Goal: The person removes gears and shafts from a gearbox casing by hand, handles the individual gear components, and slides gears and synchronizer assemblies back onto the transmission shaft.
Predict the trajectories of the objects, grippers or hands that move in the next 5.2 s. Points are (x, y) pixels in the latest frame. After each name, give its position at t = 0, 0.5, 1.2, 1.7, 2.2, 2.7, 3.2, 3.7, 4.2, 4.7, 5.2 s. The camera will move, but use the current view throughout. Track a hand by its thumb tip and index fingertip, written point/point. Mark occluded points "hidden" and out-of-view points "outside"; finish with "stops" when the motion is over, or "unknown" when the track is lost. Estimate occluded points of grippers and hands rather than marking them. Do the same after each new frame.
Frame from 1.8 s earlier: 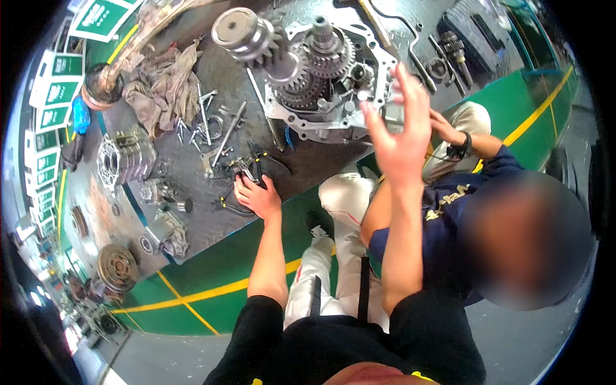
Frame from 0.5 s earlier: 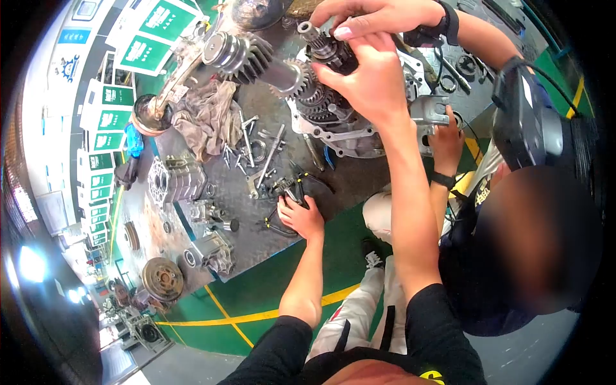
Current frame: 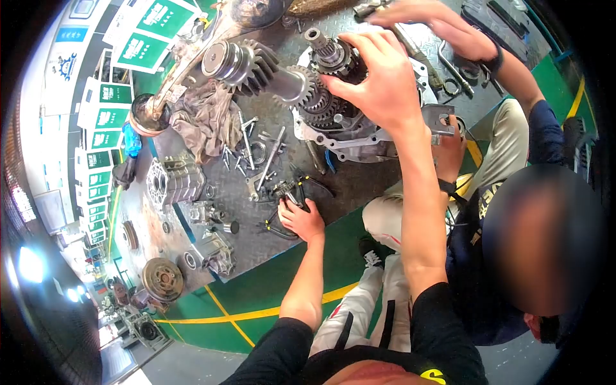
toothed synchronizer hub: (336, 58) (334, 59) (334, 57) (329, 57) (327, 59) (326, 57) (320, 47) (412, 79) (386, 142) (379, 157) (376, 167)
right hand: (333, 75)/(345, 37) (330, 73)/(342, 35) (342, 72)/(331, 31) (326, 74)/(327, 31) (330, 76)/(330, 36) (327, 82)/(337, 34) (320, 65)/(327, 24) (451, 82)/(391, 67) (422, 137)/(354, 136) (411, 146)/(346, 158) (410, 155)/(344, 168)

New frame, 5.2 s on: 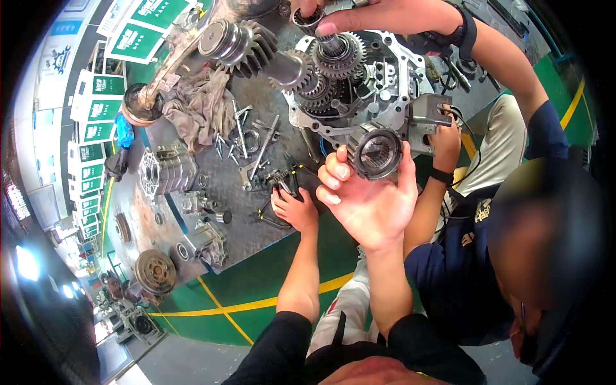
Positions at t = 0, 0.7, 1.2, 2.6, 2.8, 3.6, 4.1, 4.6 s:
toothed synchronizer hub: (375, 153) (376, 159) (377, 159) (390, 97) (334, 22) (322, 30) (302, 9) (392, 99)
left hand: (300, 189)/(280, 188) (300, 189)/(280, 189) (300, 189)/(280, 188) (300, 189)/(279, 188) (300, 190)/(279, 189) (299, 190)/(278, 188) (298, 191)/(276, 187) (217, 34)/outside
right hand: (409, 142)/(343, 153) (407, 152)/(348, 158) (408, 150)/(349, 156) (414, 99)/(378, 80) (326, 46)/(349, 4) (331, 49)/(320, 8) (312, 29)/outside (385, 116)/(399, 80)

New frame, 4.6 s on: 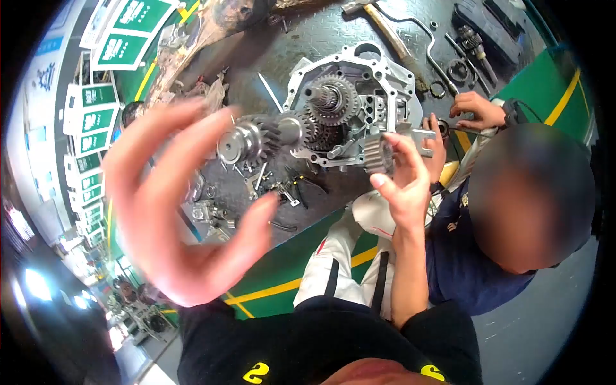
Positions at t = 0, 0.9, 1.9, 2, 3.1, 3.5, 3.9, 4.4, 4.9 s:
toothed synchronizer hub: (377, 155) (368, 184) (328, 199) (327, 197) (339, 183) stops
small metal bearing sleeve: (325, 97) (308, 89) (279, 201) (282, 204) (313, 213) stops
left hand: (254, 197)/(215, 128) (313, 98)/(325, 74) (292, 203)/(282, 194) (295, 206)/(286, 196) (321, 215)/(310, 209) (296, 220)/(290, 215) (288, 219)/(279, 215) (287, 224)/(274, 224) (286, 229)/(276, 227)
right hand: (370, 177)/(385, 136) (370, 201)/(393, 169) (329, 209)/(337, 191) (329, 208)/(338, 190) (340, 196)/(354, 176) (371, 195)/(378, 183) (372, 203)/(378, 191) (371, 216)/(380, 202) (374, 228)/(384, 218)

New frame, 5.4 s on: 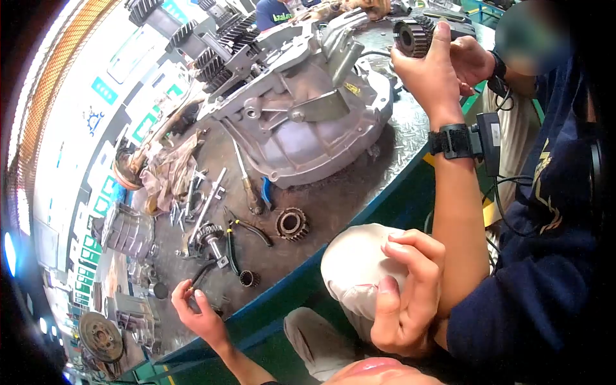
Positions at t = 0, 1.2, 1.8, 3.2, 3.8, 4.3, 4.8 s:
left hand: (197, 294)/(187, 283) (198, 294)/(189, 284) (194, 293)/(187, 284) (201, 287)/(201, 284) (192, 345)/(206, 346) (231, 350)/(221, 354) (197, 337)/(211, 342)
right hand: (385, 282)/(388, 249) (376, 299)/(376, 265) (367, 304)/(371, 273) (364, 212)/(377, 178) (327, 219)/(360, 195) (303, 209)/(291, 197) (356, 248)/(368, 220)

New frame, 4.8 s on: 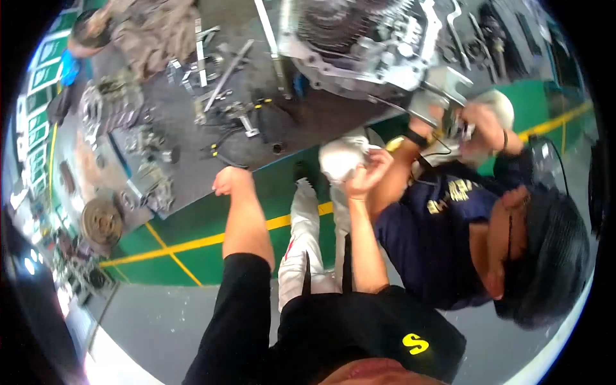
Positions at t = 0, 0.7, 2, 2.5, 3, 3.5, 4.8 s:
helical gear with collar: hidden hidden (450, 91) (450, 91) (451, 91) (453, 91) (505, 84)
right hand: (360, 167)/(372, 158) (356, 162)/(369, 154) (355, 161)/(367, 154) (356, 161)/(368, 153) (491, 70)/(462, 70) (462, 59)/(455, 37) outside

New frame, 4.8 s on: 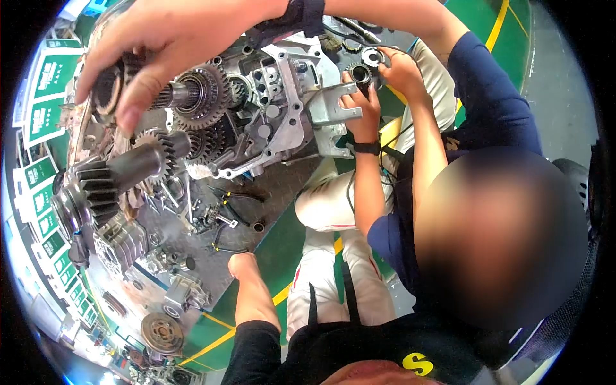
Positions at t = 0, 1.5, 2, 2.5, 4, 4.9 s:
helical gear with collar: (372, 58) (380, 144) (383, 162) (378, 169) (296, 218) (291, 216)
right hand: (123, 126)/(93, 111) (197, 117)/(159, 83) (420, 169)/(354, 152) (414, 181)/(357, 164) (275, 249)/(301, 212) (271, 253)/(293, 208)

